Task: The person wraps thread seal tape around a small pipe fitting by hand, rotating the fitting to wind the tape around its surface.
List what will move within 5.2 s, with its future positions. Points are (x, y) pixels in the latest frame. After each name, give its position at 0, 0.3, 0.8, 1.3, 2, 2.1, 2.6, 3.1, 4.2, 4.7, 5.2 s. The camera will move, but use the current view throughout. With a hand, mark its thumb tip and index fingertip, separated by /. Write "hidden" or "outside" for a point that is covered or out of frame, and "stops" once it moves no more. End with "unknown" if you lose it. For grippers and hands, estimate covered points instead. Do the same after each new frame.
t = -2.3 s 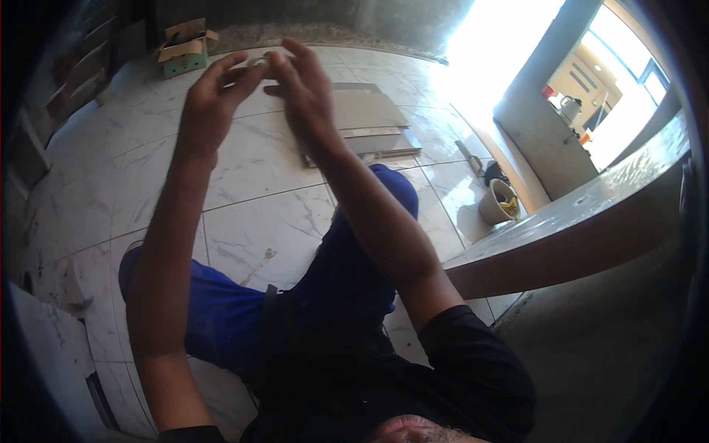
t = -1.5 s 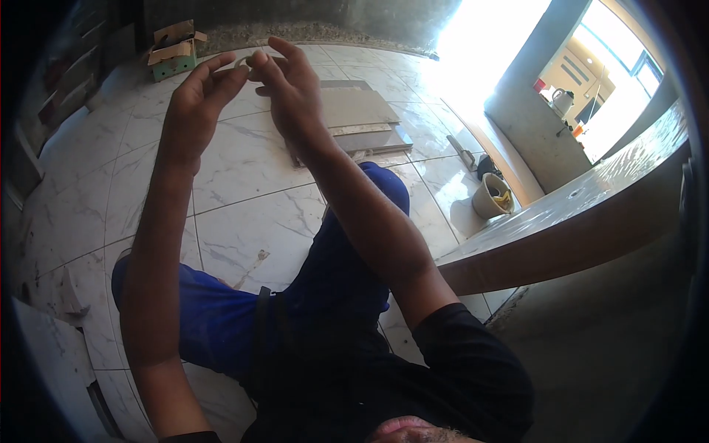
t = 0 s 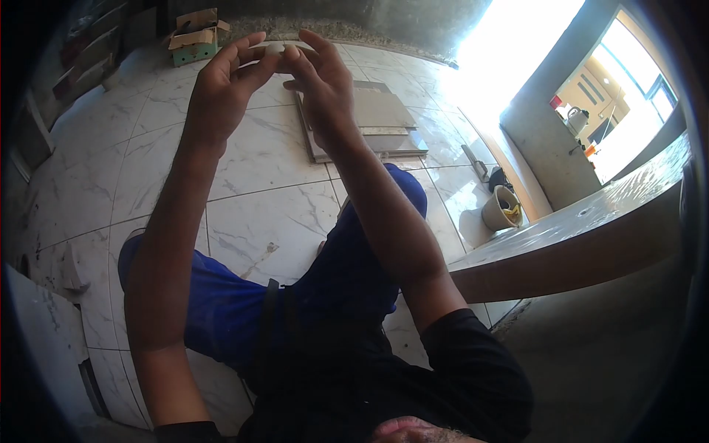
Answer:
left hand: (270, 55)/(263, 38) (267, 50)/(258, 37) (265, 46)/(254, 35) (280, 58)/(266, 38) (272, 49)/(257, 35) (272, 52)/(258, 35) (261, 40)/(262, 38) (267, 45)/(267, 45) (274, 58)/(254, 37) stops
right hand: (289, 52)/(303, 36) (279, 57)/(295, 40) (276, 59)/(296, 39) (301, 47)/(314, 32) (285, 55)/(286, 44) (283, 56)/(280, 48) (279, 58)/(280, 45) (287, 54)/(283, 41) (285, 57)/(294, 30) (288, 54)/(298, 26) (277, 62)/(285, 31)

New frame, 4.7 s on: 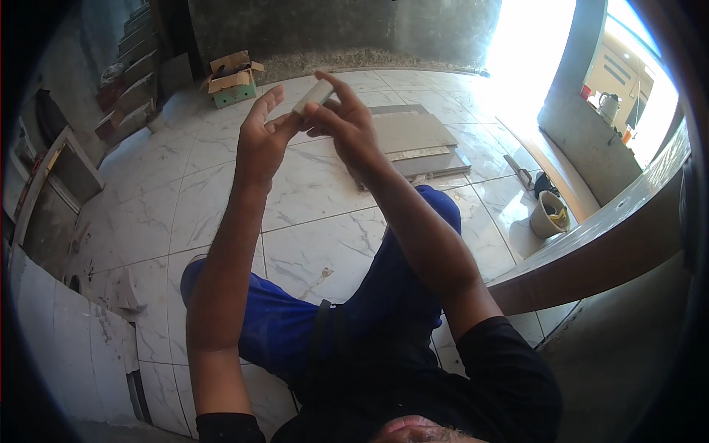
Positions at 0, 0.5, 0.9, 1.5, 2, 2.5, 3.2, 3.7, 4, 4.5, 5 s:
small white pipe fitting: (312, 99) (304, 107) (305, 107) (313, 114) stops
left hand: (304, 109)/(283, 89) (302, 113)/(281, 87) (300, 112)/(282, 86) (305, 131)/(306, 103) (308, 130)/(306, 105) (308, 131)/(308, 108) (312, 131)/(312, 110) (313, 134)/(314, 118) (313, 136)/(314, 126) (312, 136)/(310, 135) (313, 136)/(310, 135)
right hand: (312, 105)/(317, 77) (304, 114)/(307, 83) (315, 105)/(312, 81) (294, 129)/(310, 93) (293, 132)/(310, 95) (293, 133)/(308, 97) stops

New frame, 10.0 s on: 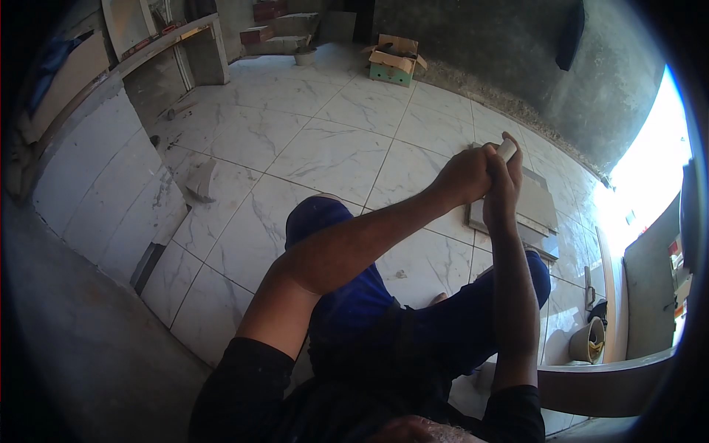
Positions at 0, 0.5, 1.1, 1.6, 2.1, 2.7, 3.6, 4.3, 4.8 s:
small white pipe fitting: (505, 151) (505, 151) (508, 148) (511, 145) (515, 143) (506, 132) (503, 129) (502, 128) (509, 129)
left hand: (499, 168)/(491, 162) (499, 168)/(492, 162) (499, 166)/(496, 158) (502, 156)/(502, 133) (516, 165)/(513, 121) (512, 139)/(497, 106) (509, 138)/(494, 109) (511, 140)/(500, 120) (514, 148)/(502, 121)
right hand: (493, 150)/(502, 134) (492, 151)/(501, 135) (502, 150)/(503, 133) (521, 145)/(515, 126) (527, 142)/(513, 124) (530, 137)/(503, 121) (517, 139)/(501, 126) (518, 140)/(502, 124) (524, 140)/(507, 124)

